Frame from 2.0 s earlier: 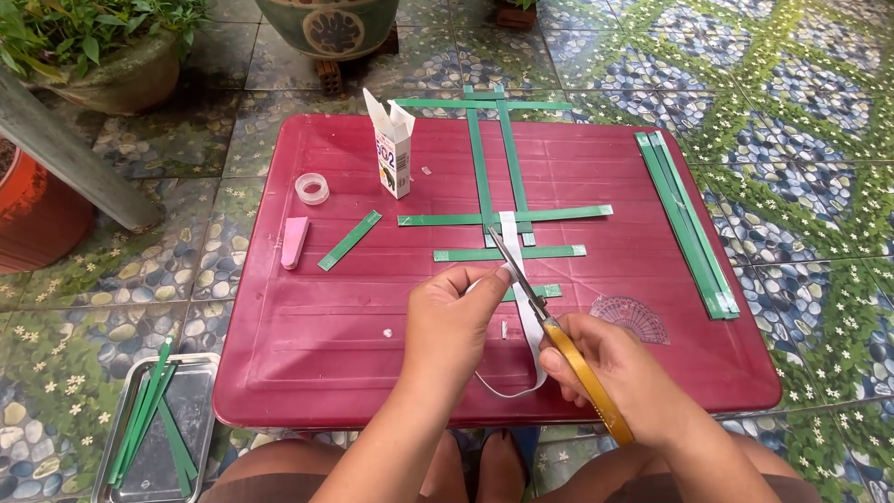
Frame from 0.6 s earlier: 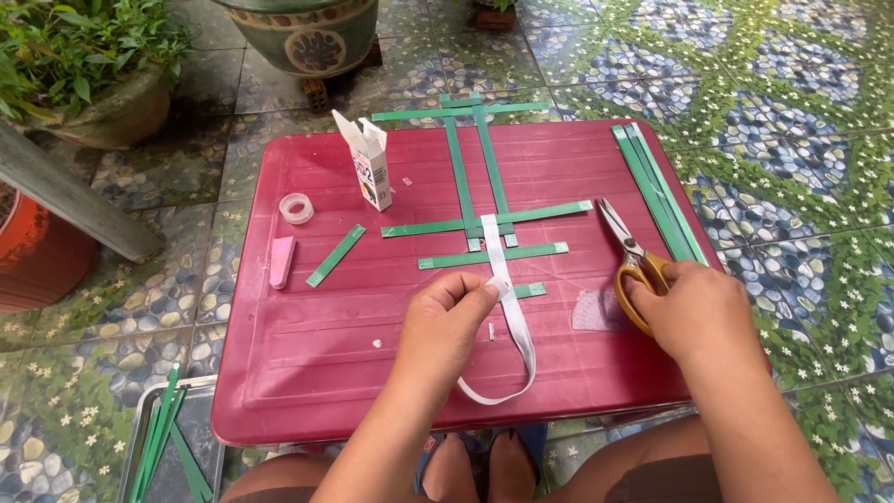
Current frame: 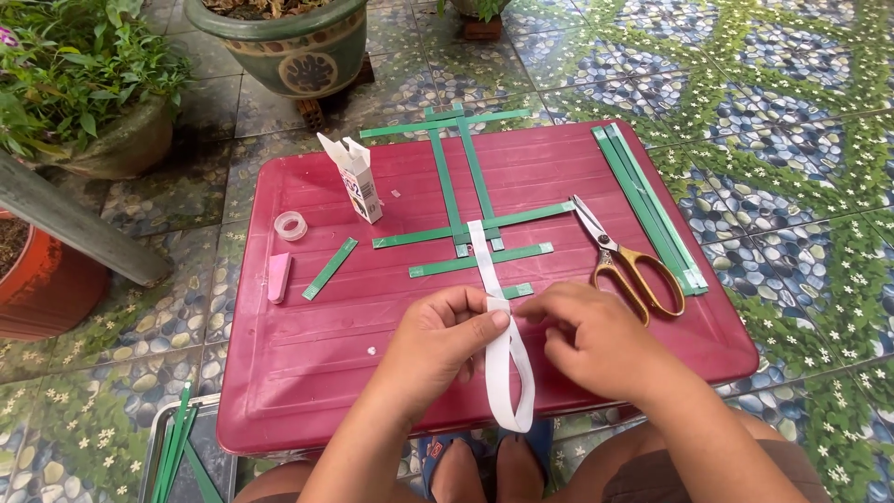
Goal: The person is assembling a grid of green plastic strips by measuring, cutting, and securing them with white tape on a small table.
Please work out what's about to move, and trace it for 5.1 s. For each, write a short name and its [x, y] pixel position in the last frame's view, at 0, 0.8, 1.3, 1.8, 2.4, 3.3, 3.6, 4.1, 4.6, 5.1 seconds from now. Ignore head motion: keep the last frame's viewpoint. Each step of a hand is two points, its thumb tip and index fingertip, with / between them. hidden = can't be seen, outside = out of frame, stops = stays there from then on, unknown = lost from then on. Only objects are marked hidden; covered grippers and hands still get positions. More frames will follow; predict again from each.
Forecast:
white ribbon strip: [508, 342] [504, 302] stops
left hand: [506, 315]/[499, 322] [479, 230]/[481, 231] [486, 222]/[481, 225] [483, 222]/[479, 227] [482, 225]/[477, 221] [471, 226]/[466, 221] [478, 221]/[470, 217] [484, 221]/[482, 217] [476, 219]/[479, 219] [475, 218]/[479, 220]
right hand: [555, 335]/[517, 315] [515, 342]/[510, 324] [512, 331]/[510, 303] [514, 334]/[512, 302] [513, 333]/[510, 305] [513, 332]/[510, 303] [515, 334]/[510, 303] [518, 339]/[513, 305] [522, 343]/[515, 304] [528, 351]/[517, 309]

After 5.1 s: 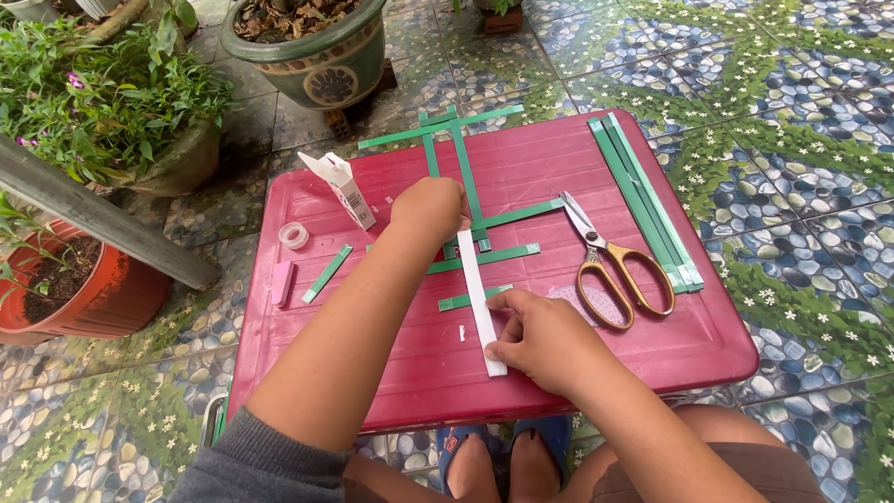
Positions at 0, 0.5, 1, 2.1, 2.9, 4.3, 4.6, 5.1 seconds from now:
left hand: [456, 219]/[463, 221] [459, 220]/[465, 222] [458, 223]/[464, 224] [455, 226]/[461, 217] [445, 222]/[464, 225] [467, 227]/[456, 212] [464, 226]/[456, 216] [436, 232]/[456, 231]
right hand: [497, 350]/[492, 308] [494, 353]/[491, 308] [487, 359]/[485, 308] [483, 365]/[479, 326] [487, 364]/[470, 337] [485, 368]/[472, 337] [482, 370]/[488, 356] [479, 368]/[492, 367]

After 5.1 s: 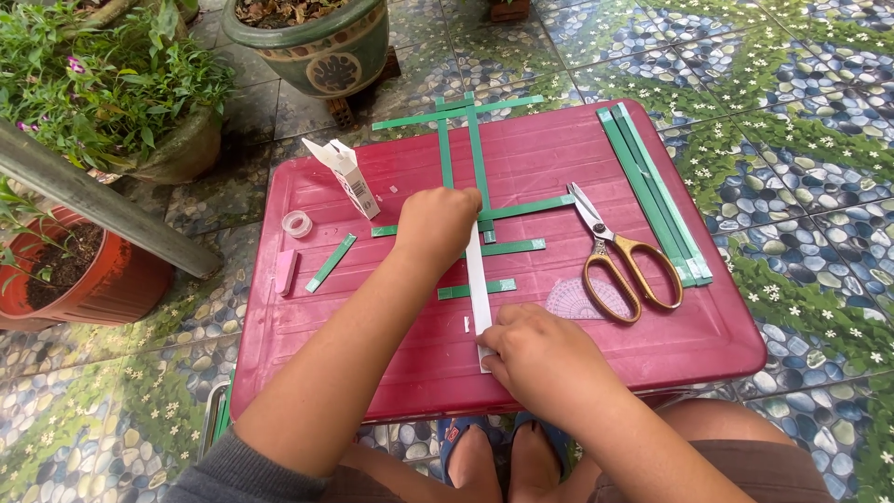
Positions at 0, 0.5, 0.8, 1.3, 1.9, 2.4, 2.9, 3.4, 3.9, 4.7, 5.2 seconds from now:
scissors with golden handles: [610, 245] [610, 245] [610, 245] [610, 245] [610, 245] [610, 245] [610, 245] [612, 243] [627, 240] [611, 382] [597, 380]
white ribbon strip: [479, 295] [479, 292] [481, 300] [483, 305] [486, 323] [487, 340] [488, 348] [488, 342] stops
left hand: [441, 220]/[462, 220] [487, 333]/[476, 220] [485, 352]/[477, 223] [485, 361]/[476, 222] [481, 351]/[482, 221] [482, 356]/[482, 300] [471, 320]/[483, 305] [477, 302]/[487, 277] [477, 290]/[487, 281] [482, 348]/[487, 279] [482, 347]/[487, 274]
right hand: [485, 357]/[498, 356] [508, 384]/[486, 337] [507, 405]/[487, 353] [509, 409]/[483, 357] [507, 412]/[480, 351] [513, 422]/[484, 353] [511, 423]/[487, 358] [617, 281]/[643, 274] [628, 276]/[661, 265] [631, 435]/[630, 374] [616, 430]/[617, 369]

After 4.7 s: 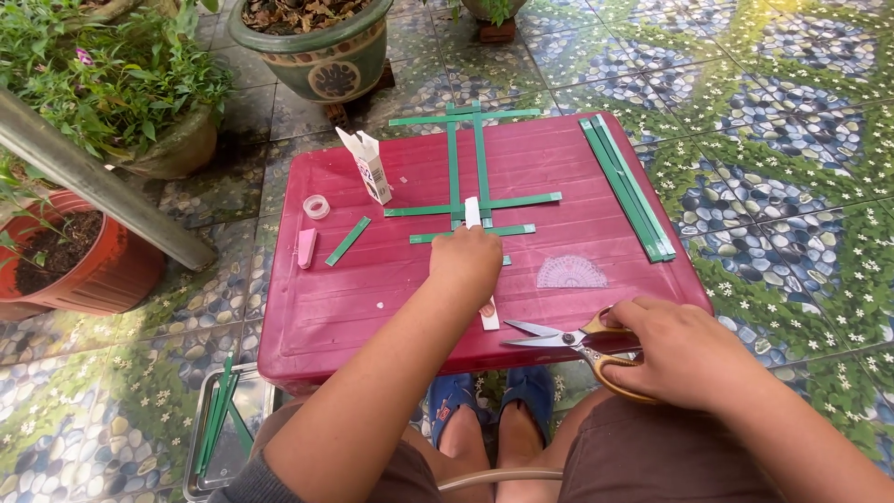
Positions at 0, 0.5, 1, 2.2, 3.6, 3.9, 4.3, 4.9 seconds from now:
scissors with golden handles: [590, 344] [578, 343] [560, 336] [537, 330] stops
left hand: [482, 313]/[486, 256] [482, 312]/[487, 252] [483, 259]/[488, 252] [480, 266]/[488, 254] [482, 260]/[488, 254] stops
right hand: [607, 370]/[606, 326] [595, 368]/[595, 323] [582, 361]/[579, 315] [559, 358]/[551, 304] [564, 357]/[557, 309] stops

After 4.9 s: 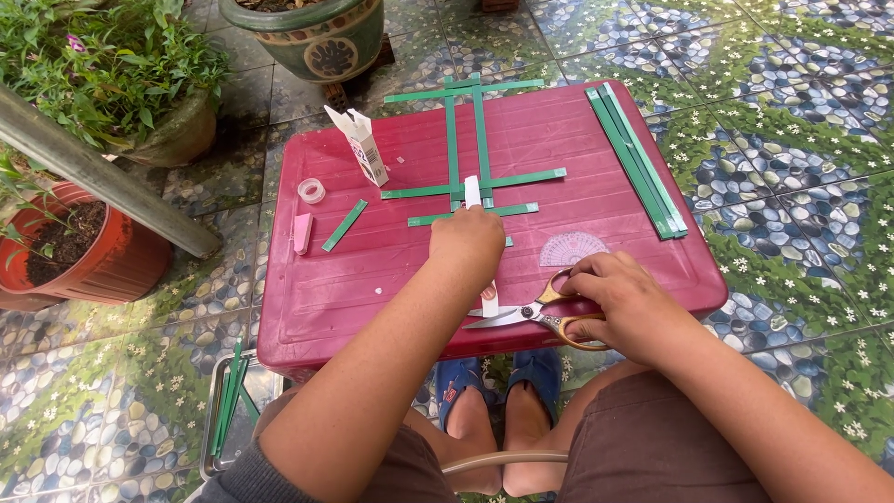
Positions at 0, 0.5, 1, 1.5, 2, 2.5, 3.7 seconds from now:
scissors with golden handles: [545, 312] [544, 311] [546, 312] [540, 335] [529, 363] [530, 360] [536, 360]
white ribbon strip: [492, 286] [492, 287] [493, 287] [491, 287] [484, 302] stops
left hand: [484, 239]/[488, 234] [484, 238]/[487, 235] [483, 236]/[487, 234] [481, 254]/[487, 239] [469, 322]/[489, 258] stops
right hand: [564, 336]/[563, 296] [567, 336]/[564, 299] [579, 333]/[573, 298] [548, 379]/[564, 323] [541, 401]/[550, 354] [538, 388]/[550, 353] [557, 385]/[581, 362]

